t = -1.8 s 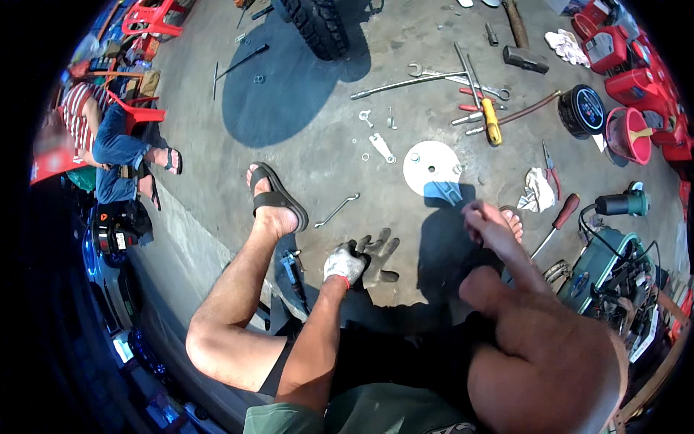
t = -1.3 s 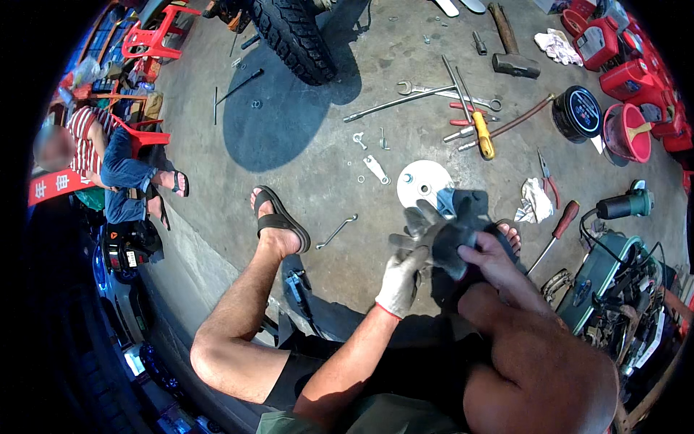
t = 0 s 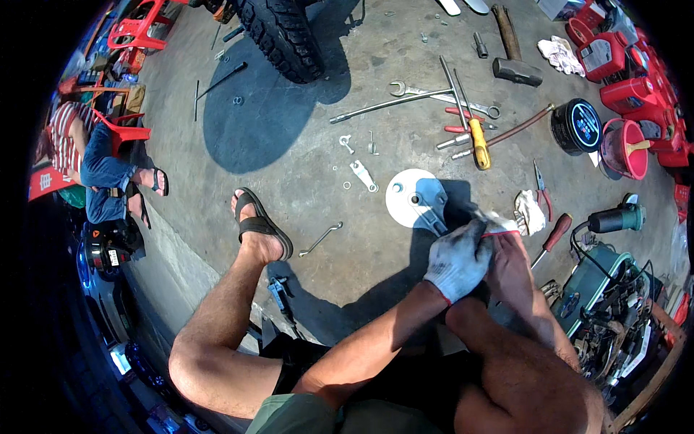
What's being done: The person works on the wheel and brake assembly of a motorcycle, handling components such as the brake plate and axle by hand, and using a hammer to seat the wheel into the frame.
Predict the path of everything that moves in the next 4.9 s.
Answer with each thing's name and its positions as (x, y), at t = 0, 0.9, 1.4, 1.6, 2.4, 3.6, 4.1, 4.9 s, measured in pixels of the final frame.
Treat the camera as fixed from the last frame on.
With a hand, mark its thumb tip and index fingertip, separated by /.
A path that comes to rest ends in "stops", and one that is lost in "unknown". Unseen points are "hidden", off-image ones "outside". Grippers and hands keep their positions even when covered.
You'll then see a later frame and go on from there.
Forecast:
small sealing ring: (347, 186) (347, 186) (347, 186) (347, 186) hidden (394, 188) (393, 197) (396, 189)
left hand: (487, 240)/(481, 229) (535, 276)/(529, 263) (544, 291)/(536, 283) (515, 258)/(510, 240) (361, 188)/(358, 184) (388, 195)/(384, 192) (394, 197)/(390, 195) (383, 191)/(379, 188)
right hand: (492, 245)/(487, 229) (482, 222)/(475, 192) (496, 197)/(484, 186) (532, 170)/(516, 164) (505, 178)/(503, 175) (430, 199)/(429, 186) (402, 198)/(402, 189) (402, 188)/(404, 181)

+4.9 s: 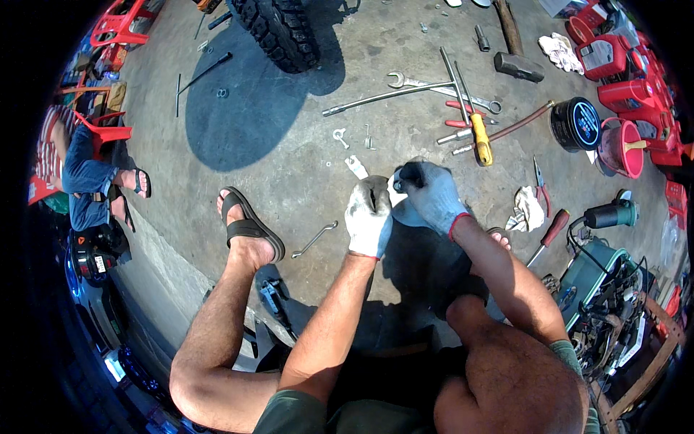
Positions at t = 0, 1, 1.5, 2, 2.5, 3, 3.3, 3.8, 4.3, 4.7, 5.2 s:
stained white rag: (525, 209) (525, 209) (525, 209) (525, 209) (525, 209) (525, 209) (525, 209) (525, 209) (537, 199) (468, 232) (267, 208)
left hand: (385, 188)/(380, 184) (390, 184)/(388, 181) (386, 187)/(383, 183) (391, 188)/(385, 183) (398, 189)/(392, 180) (407, 186)/(403, 179) (407, 187)/(405, 177) (392, 185)/(386, 182) (391, 209)/(386, 204) (460, 248)/(454, 225) (269, 212)/(258, 210)
right hand: (404, 184)/(405, 176) (408, 188)/(407, 178) (403, 189)/(403, 179) (406, 187)/(405, 179) (410, 187)/(410, 179) (420, 186)/(418, 169) (422, 182)/(420, 169) (417, 195)/(408, 183) (524, 215)/(526, 195) (480, 241)/(476, 218) (447, 254)/(442, 237)

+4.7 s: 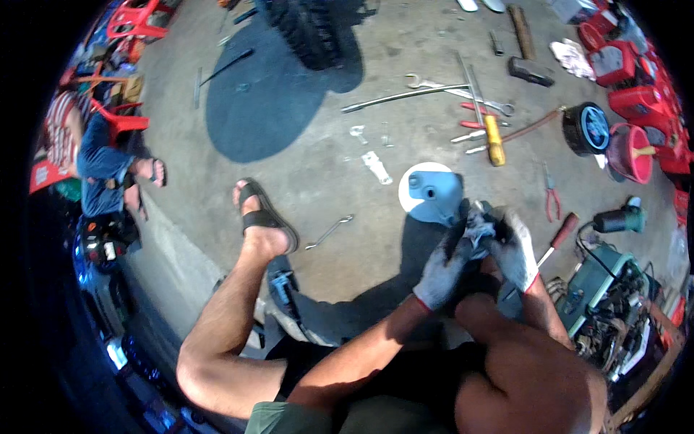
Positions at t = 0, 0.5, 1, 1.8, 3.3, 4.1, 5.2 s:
stained white rag: (478, 228) (282, 200) (307, 211) (334, 186) (542, 207) (541, 182) (539, 189)
metal washer with pointer tab: (358, 132) (358, 132) (358, 132) (358, 132) (358, 132) hidden (435, 218)
left hand: (470, 244)/(465, 222) (283, 205)/(272, 203) (306, 212)/(299, 213) (326, 183)/(319, 186) (334, 171)/(331, 166) (353, 133)/(346, 131) (430, 222)/(430, 215)
right hand: (490, 238)/(486, 216) (457, 250)/(452, 233) (454, 250)/(448, 235) (463, 248)/(459, 236) (559, 190)/(561, 184) (523, 208)/(524, 193) (448, 231)/(445, 211)

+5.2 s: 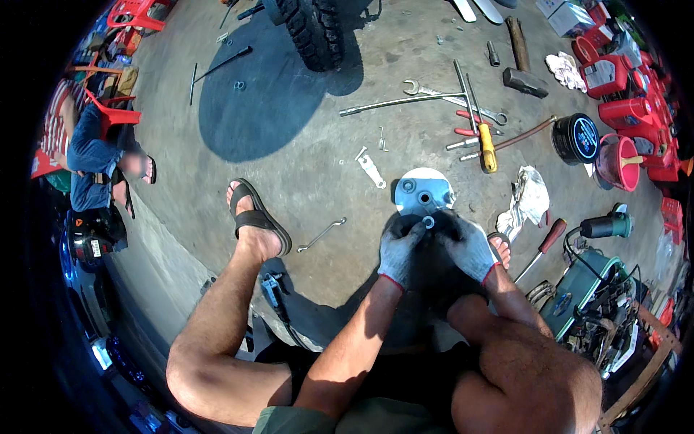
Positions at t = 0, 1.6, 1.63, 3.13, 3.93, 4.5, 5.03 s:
metal washer with pointer tab: (428, 222) hidden hidden hidden hidden hidden (374, 212)
thin wire spring: (382, 138) (406, 189) (407, 189) (406, 190) (406, 187) hidden hidden
left hand: (424, 226)/(424, 219) (402, 198)/(399, 189) (402, 199)/(399, 189) (408, 198)/(398, 187) (405, 196)/(397, 184) (377, 196)/(373, 187) (373, 214)/(370, 206)
right hand: (442, 235)/(439, 216) (412, 176)/(411, 165) (412, 176)/(410, 166) (416, 176)/(412, 170) (417, 172)/(411, 164) (448, 173)/(445, 162) (467, 191)/(466, 182)

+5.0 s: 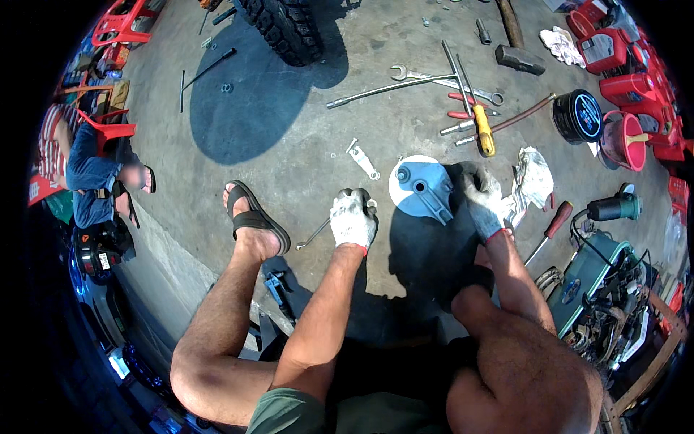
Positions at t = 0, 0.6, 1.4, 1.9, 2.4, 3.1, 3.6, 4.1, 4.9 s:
metal washer with pointer tab: (371, 204) (377, 192) (421, 204) (428, 211) (421, 207) (402, 179) stops
left hand: (369, 206)/(365, 199) (371, 194)/(374, 190) (421, 206)/(422, 203) (421, 207)/(426, 205) (417, 203)/(421, 207) (390, 192)/(392, 188) stops
right hand: (465, 177)/(463, 167) (473, 171)/(471, 160) (434, 208)/(427, 193) (434, 219)/(431, 201) (428, 213)/(421, 199) (417, 181)/(405, 170) stops

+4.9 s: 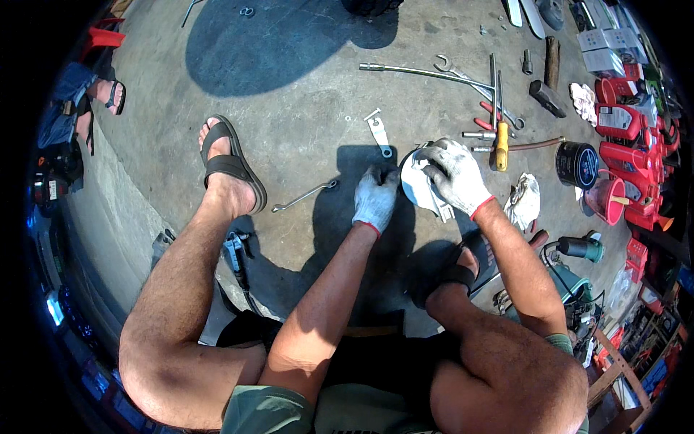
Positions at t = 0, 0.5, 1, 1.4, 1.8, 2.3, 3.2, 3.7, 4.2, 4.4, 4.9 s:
flat metal brake arm: (380, 137) (380, 137) (380, 137) (380, 137) (380, 137) (380, 137) (420, 148) (453, 184) (487, 197) (485, 196) (502, 199)
left hand: (392, 174)/(390, 170) (397, 170)/(390, 166) (412, 164)/(401, 156) (413, 165)/(405, 155) (411, 176)/(394, 155) (375, 155)/(366, 150) (413, 157)/(416, 146) (444, 188)/(448, 185) (440, 223)/(425, 219) (436, 218)/(421, 215) (421, 220)/(415, 220)
right hand: (430, 169)/(425, 157) (431, 168)/(425, 155) (433, 168)/(430, 154) (442, 161)/(437, 147) (437, 165)/(429, 140) (465, 161)/(465, 146) (471, 186)/(470, 171) (458, 193)/(459, 175) (489, 200)/(483, 191) (488, 205)/(483, 193) (512, 207)/(501, 194)

